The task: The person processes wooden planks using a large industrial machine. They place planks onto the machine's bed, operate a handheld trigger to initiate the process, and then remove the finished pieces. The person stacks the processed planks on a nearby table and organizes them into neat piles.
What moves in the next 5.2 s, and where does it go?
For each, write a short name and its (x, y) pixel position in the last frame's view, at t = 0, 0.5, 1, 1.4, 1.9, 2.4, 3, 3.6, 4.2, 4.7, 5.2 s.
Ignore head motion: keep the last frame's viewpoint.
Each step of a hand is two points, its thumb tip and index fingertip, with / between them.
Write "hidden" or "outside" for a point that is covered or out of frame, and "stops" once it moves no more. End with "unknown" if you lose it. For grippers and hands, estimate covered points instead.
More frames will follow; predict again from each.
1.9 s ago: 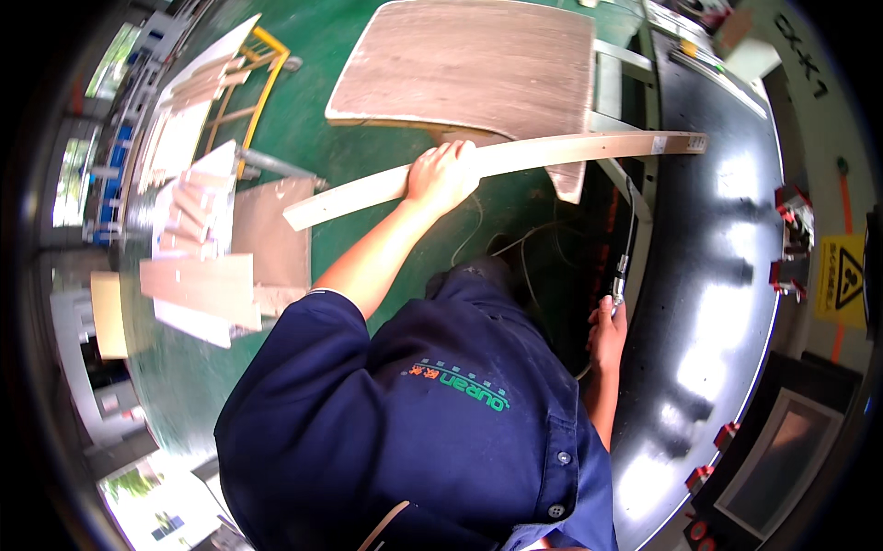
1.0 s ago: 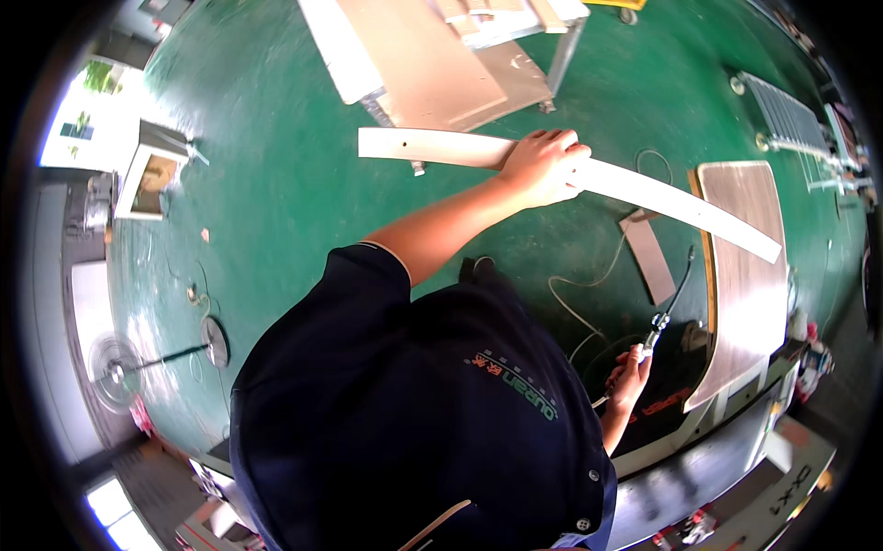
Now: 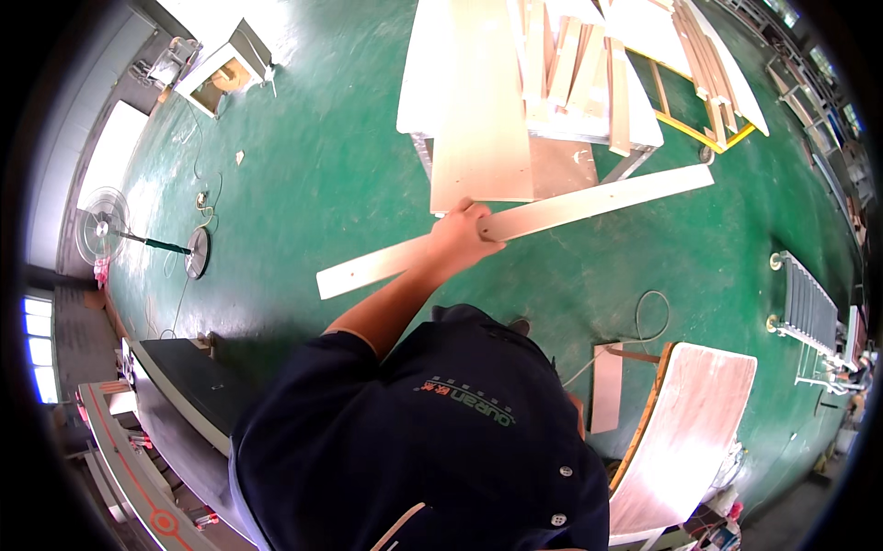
long drilled wooden plank with end labels: (494, 227) (515, 195) (535, 121) (553, 90) (603, 88) (586, 86) (576, 87) stops
narrow wooden plank with a middle label: hidden hidden (524, 55) (524, 55) (524, 55) (523, 50) (522, 51) (517, 48) (531, 45) (535, 49) (546, 54)
left hand: (498, 244)/(485, 217) (508, 226)/(484, 210) (543, 141)/(518, 139) (566, 99)/(540, 96) (614, 99)/(596, 91) (528, 100)/(506, 94) (519, 89)/(510, 97) (508, 70)/(524, 81) (549, 72)/(517, 77) (545, 71)/(527, 84) (559, 97)/(537, 100)
right hand: (559, 391)/(558, 391) (571, 394)/(565, 395) (598, 352)/(592, 356) (647, 246)/(643, 248) (601, 78)/(602, 82) (584, 81)/(586, 82) (573, 80)/(575, 80) stops

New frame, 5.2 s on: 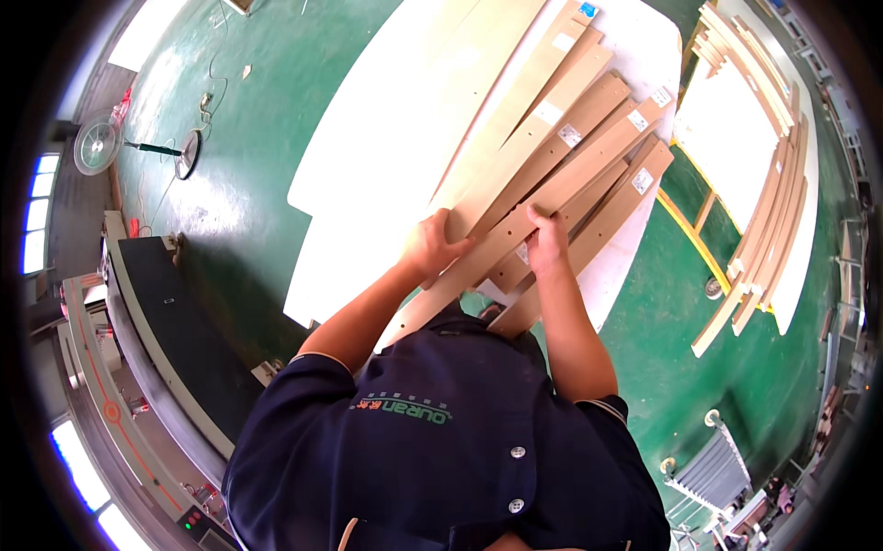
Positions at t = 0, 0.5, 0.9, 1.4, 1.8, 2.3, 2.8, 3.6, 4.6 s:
narrow wooden plank with a middle label: (516, 149) (494, 114) (491, 119) (468, 128) (493, 136) (492, 139) (497, 147) (505, 162) (498, 170)
left hand: (472, 241)/(448, 225) (458, 207)/(435, 187) (459, 209)/(438, 181) (447, 197)/(429, 180) (460, 218)/(439, 190) (427, 262)/(407, 239) (426, 266)/(412, 246) (418, 279)/(403, 258) (417, 280)/(416, 274)
right hand: (529, 205)/(538, 194) (528, 208)/(537, 196) (527, 208)/(535, 196) (530, 206)/(537, 196) (532, 205)/(538, 196) (529, 205)/(537, 193) (534, 210)/(540, 196) (542, 213)/(550, 199) (552, 203)/(548, 196)

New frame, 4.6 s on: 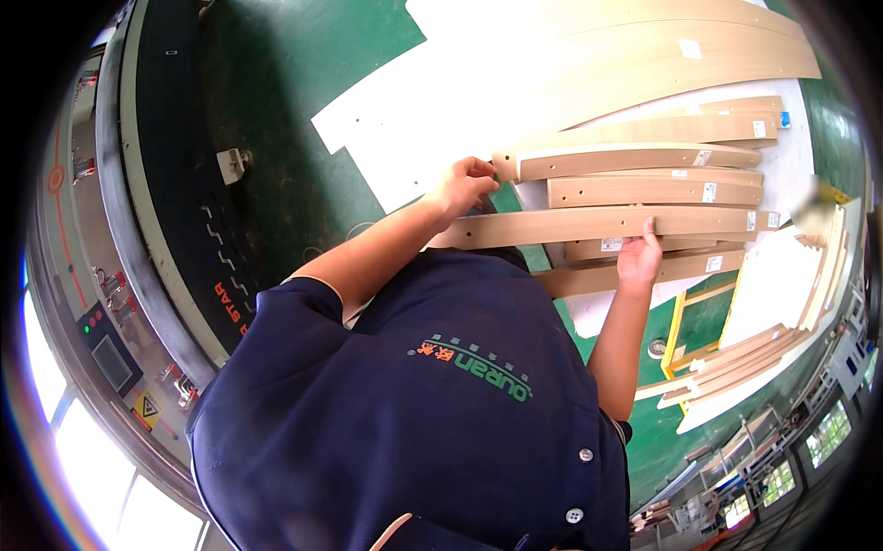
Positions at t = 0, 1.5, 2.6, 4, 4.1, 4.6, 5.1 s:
long drilled wooden plank with end labels: (614, 222) (646, 222) (644, 218) (665, 124) (666, 125) (789, 124) (789, 124)
narrow wooden plank with a middle label: (642, 156) (676, 131) (665, 77) (656, 64) (675, 78) (691, 122) (694, 124)
left hand: (496, 184)/(493, 173) (527, 160)/(546, 117) (521, 134)/(517, 111) (521, 132)/(516, 89) (531, 140)/(529, 93) (553, 161)/(558, 121) (557, 169)/(560, 127)
right hand: (653, 218)/(648, 206) (635, 204)/(642, 197) (634, 198)/(639, 197) (670, 122)/(675, 136) (670, 123)/(672, 136) (652, 110)/(659, 136) (634, 104)/(651, 141)

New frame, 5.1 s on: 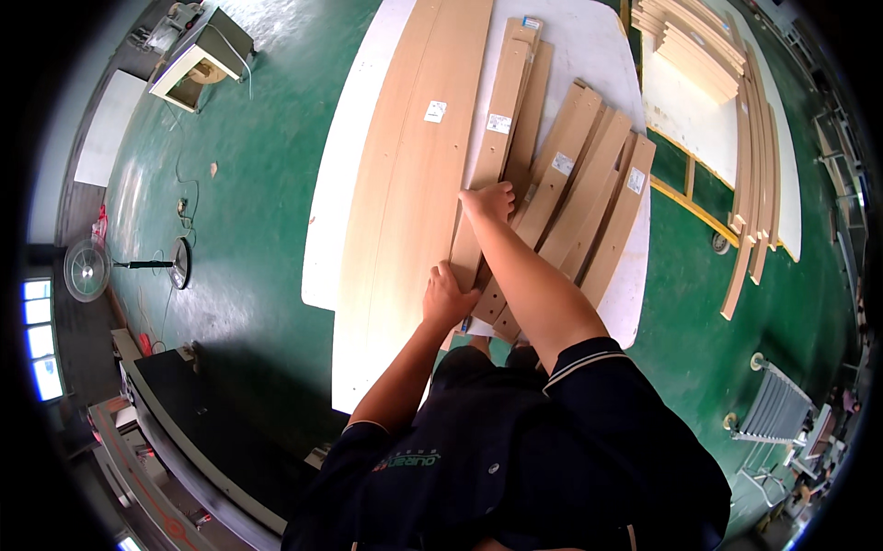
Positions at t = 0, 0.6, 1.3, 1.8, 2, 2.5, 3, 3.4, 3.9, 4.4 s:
drilled wooden plank with a white label: (548, 194) (541, 204) (537, 195) (552, 189) (555, 203) (533, 207) (525, 200) (520, 191) (517, 189) (512, 185)
plain wooden plank: (573, 220) (565, 227) (567, 215) (572, 218) (580, 214) (588, 202) stops
left hand: (476, 294)/(448, 269) (526, 259)/(501, 227) (521, 239)/(493, 226) (534, 242)/(529, 233) (538, 254)/(536, 241) (529, 248)/(526, 246) (520, 243)/(509, 239) (467, 235)/(448, 220) (484, 242)/(467, 234) (482, 252)/(463, 242)
right hand: (461, 195)/(501, 192) (548, 242)/(575, 237) (534, 243)/(556, 234) (547, 243)/(561, 237) (557, 234)/(568, 230) (523, 222)/(539, 212) (515, 215)/(532, 204) (509, 209)/(527, 198) (507, 201)/(519, 196) (500, 209)/(516, 198)

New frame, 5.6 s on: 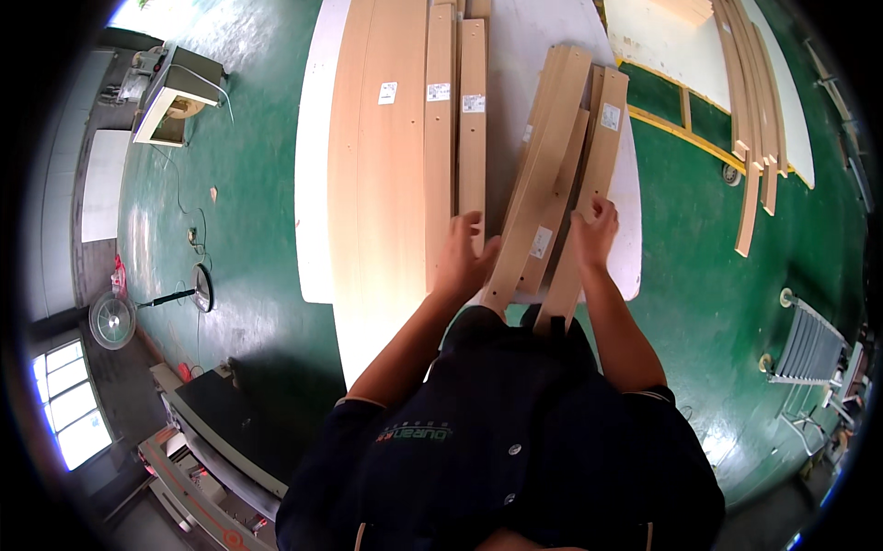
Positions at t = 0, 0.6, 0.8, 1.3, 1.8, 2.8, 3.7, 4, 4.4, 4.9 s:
plain wooden plank: (542, 172) (533, 168) (529, 168) (517, 172) (510, 169) (518, 159) (516, 142) (508, 149) (511, 149) (514, 158)
stacked wooden planks with an end label: (590, 200) (591, 197) (589, 199) (590, 204) (591, 207) (587, 205) (588, 210) (586, 208) (584, 204) (587, 221)
left hand: (497, 241)/(477, 215) (508, 233)/(487, 207) (502, 223)/(499, 205) (505, 240)/(482, 215) (511, 241)/(482, 211) (549, 219)/(493, 187) (534, 214)/(501, 185) (520, 221)/(493, 195) (519, 222)/(493, 194) (526, 239)/(495, 204)
right hand: (575, 213)/(595, 199) (558, 246)/(594, 221) (561, 243)/(593, 219) (559, 243)/(593, 217) (557, 243)/(592, 217) (554, 239)/(590, 212) (560, 241)/(589, 217) (562, 245)/(588, 220) (560, 240)/(588, 216) (584, 223)/(594, 203)

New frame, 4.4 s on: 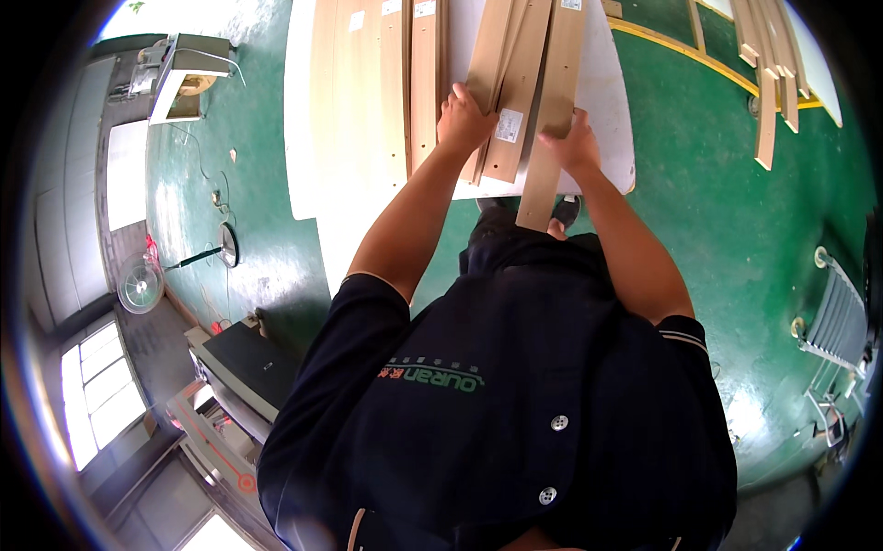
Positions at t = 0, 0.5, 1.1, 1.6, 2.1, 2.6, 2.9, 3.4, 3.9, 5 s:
stacked wooden planks with an end label: (557, 90) (563, 102) (575, 91) (572, 112) (587, 95) (584, 95) (587, 96) (627, 41) (656, 120) (647, 165)
left hand: (494, 117)/(463, 92) (500, 132)/(464, 99) (522, 174)/(515, 164) (536, 202)/(543, 212) (562, 181)/(573, 195) (577, 213)/(573, 214) (574, 226)/(547, 214) (586, 240)/(565, 210) (670, 117)/(676, 45) (645, 199)/(657, 113)
right hand: (542, 135)/(574, 110) (561, 109)/(576, 95) (574, 82)/(582, 77) (573, 118)/(584, 103) (598, 71)/(595, 72) (592, 110)/(598, 103) (568, 100)/(582, 110) (597, 104)/(618, 96) (651, 218)/(683, 194) (632, 248)/(662, 218)

